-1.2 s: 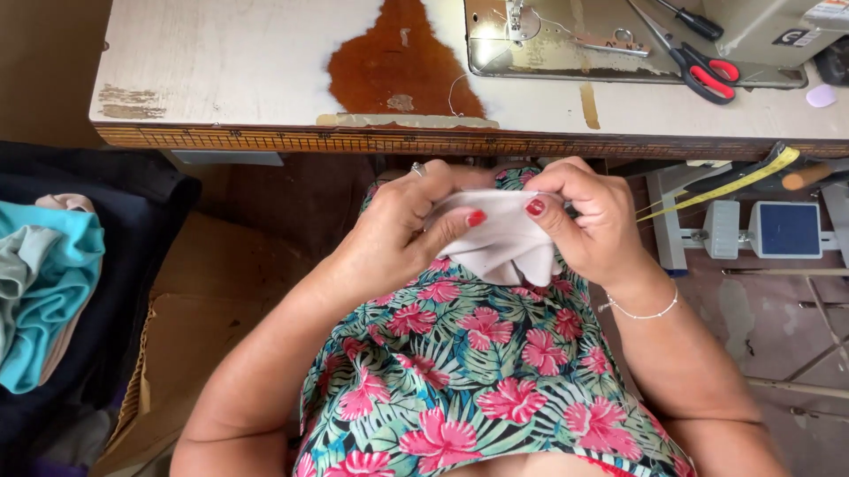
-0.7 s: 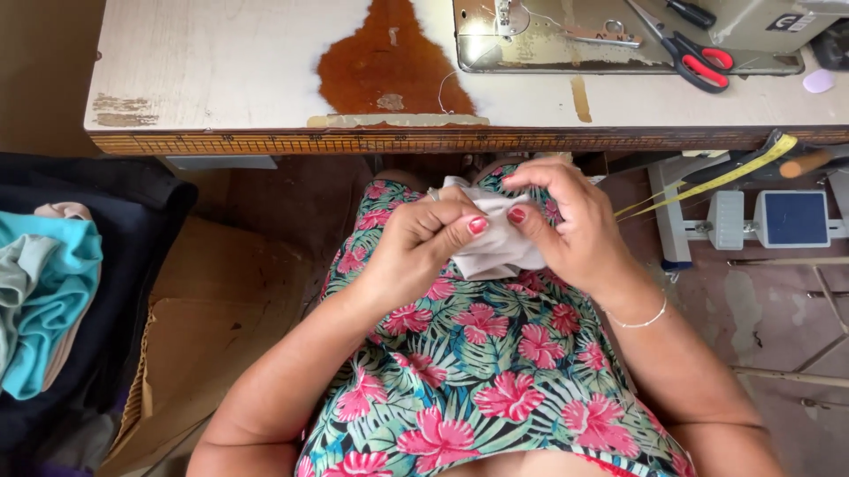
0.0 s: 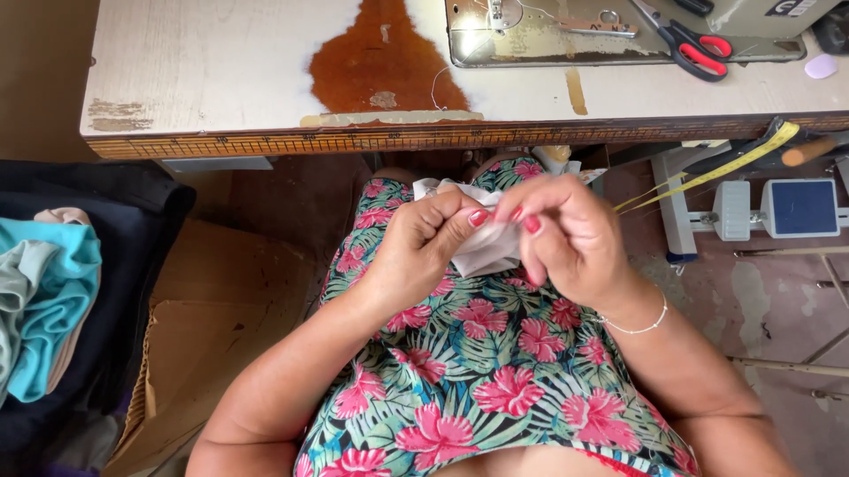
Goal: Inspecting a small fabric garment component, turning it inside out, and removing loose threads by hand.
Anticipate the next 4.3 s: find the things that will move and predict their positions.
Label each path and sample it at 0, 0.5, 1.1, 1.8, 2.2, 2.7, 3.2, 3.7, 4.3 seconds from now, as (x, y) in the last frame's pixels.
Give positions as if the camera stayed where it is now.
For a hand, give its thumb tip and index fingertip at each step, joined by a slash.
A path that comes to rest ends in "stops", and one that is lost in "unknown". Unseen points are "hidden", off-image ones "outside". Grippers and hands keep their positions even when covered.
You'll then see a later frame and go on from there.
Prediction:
small pale pink fabric piece: (483, 238) (471, 238) (455, 228) (467, 230) (460, 215) (460, 213) (442, 245) (450, 237) (463, 244)
left hand: (478, 210)/(487, 228) (454, 201)/(467, 225) (402, 164)/(422, 195) (446, 203)/(436, 188) (475, 212)/(458, 226) (468, 234)/(456, 246) (427, 225)/(405, 233) (459, 232)/(454, 184) (462, 206)/(462, 218)
right hand: (528, 220)/(520, 222) (506, 213)/(501, 213) (505, 211)/(483, 211) (518, 207)/(516, 205) (512, 223)/(507, 213) (559, 184)/(548, 192) (504, 216)/(505, 212) (480, 228)/(481, 217) (480, 222)/(491, 210)

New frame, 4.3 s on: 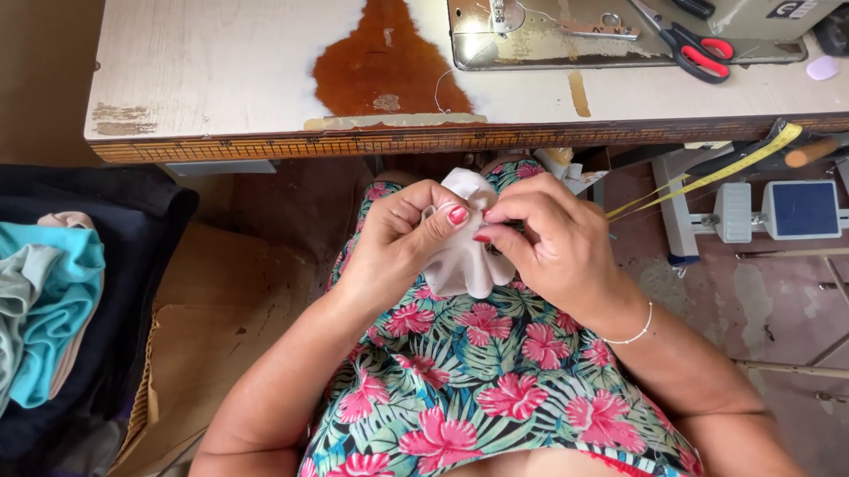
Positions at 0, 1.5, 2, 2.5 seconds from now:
small pale pink fabric piece: (464, 245) (432, 136) (369, 194) (359, 175)
left hand: (464, 207)/(464, 220) (303, 75)/(320, 55) (269, 172)/(273, 173) outside
right hand: (481, 223)/(492, 211) (509, 18)/(499, 29) (396, 82)/(409, 98) (426, 66)/(437, 70)

